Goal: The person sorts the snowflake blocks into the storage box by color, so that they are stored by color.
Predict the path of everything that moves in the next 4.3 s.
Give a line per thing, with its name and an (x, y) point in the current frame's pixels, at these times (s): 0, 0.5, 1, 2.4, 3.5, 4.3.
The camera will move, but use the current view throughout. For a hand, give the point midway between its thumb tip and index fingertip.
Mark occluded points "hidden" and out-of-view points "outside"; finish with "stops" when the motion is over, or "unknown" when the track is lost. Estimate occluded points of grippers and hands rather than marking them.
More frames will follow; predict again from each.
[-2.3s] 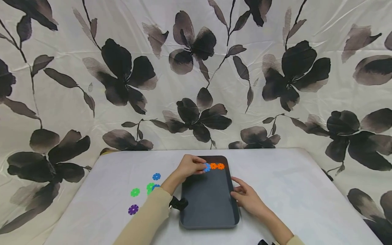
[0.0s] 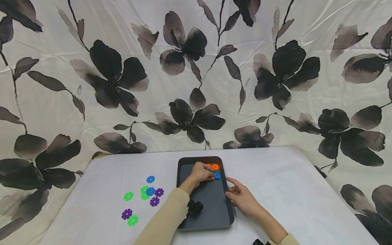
left hand: (209, 172) (210, 174) (211, 174) (210, 173) (161, 165) (146, 176)

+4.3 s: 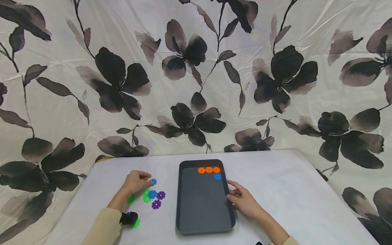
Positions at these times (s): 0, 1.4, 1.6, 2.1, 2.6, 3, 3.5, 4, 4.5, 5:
blue snowflake block: (153, 182) (170, 164) (183, 159) (200, 159) (208, 164) (209, 170) (209, 174) (209, 176) stops
left hand: (147, 179) (164, 161) (176, 157) (194, 156) (201, 161) (202, 167) (202, 171) (202, 173) (202, 175) (202, 176)

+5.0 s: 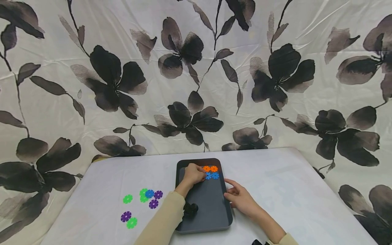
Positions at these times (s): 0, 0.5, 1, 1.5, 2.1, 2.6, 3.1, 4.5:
blue snowflake block: (149, 194) (149, 194) (149, 194) (149, 194) (149, 194) (149, 194) (149, 195) (173, 173)
left hand: (200, 175) (200, 175) (200, 174) (194, 161) (164, 170) (149, 183) (148, 188) (168, 170)

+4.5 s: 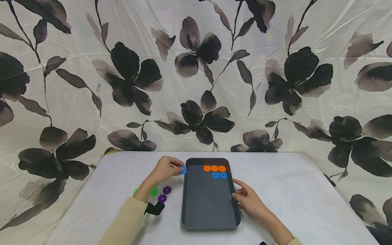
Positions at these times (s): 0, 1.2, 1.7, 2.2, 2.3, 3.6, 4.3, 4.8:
blue snowflake block: (183, 170) (207, 168) (208, 171) stops
left hand: (178, 167) (201, 165) (202, 168) (202, 171) stops

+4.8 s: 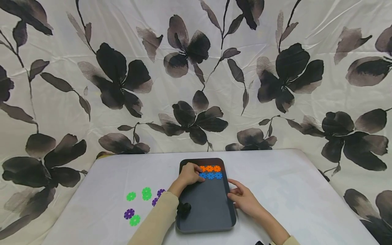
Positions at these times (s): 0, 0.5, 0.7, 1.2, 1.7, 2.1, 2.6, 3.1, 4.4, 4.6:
green snowflake block: (131, 196) (131, 196) (131, 196) (131, 196) (131, 196) (131, 196) (130, 198) (130, 198) (156, 187) (165, 184)
left hand: (198, 175) (198, 174) (198, 172) (178, 172) (147, 184) (130, 194) (129, 199) (127, 197) (150, 183) (161, 180)

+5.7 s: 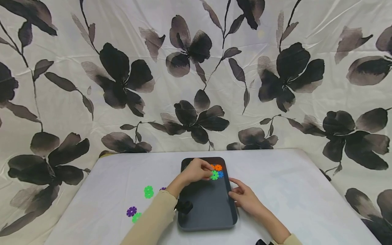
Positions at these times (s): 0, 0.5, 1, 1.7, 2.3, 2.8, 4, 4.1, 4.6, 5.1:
green snowflake block: (214, 175) (220, 178) (221, 180) stops
left hand: (207, 172) (213, 175) (215, 177) (215, 180) (216, 180) (215, 180) (171, 172) (164, 174) (148, 187) (146, 193)

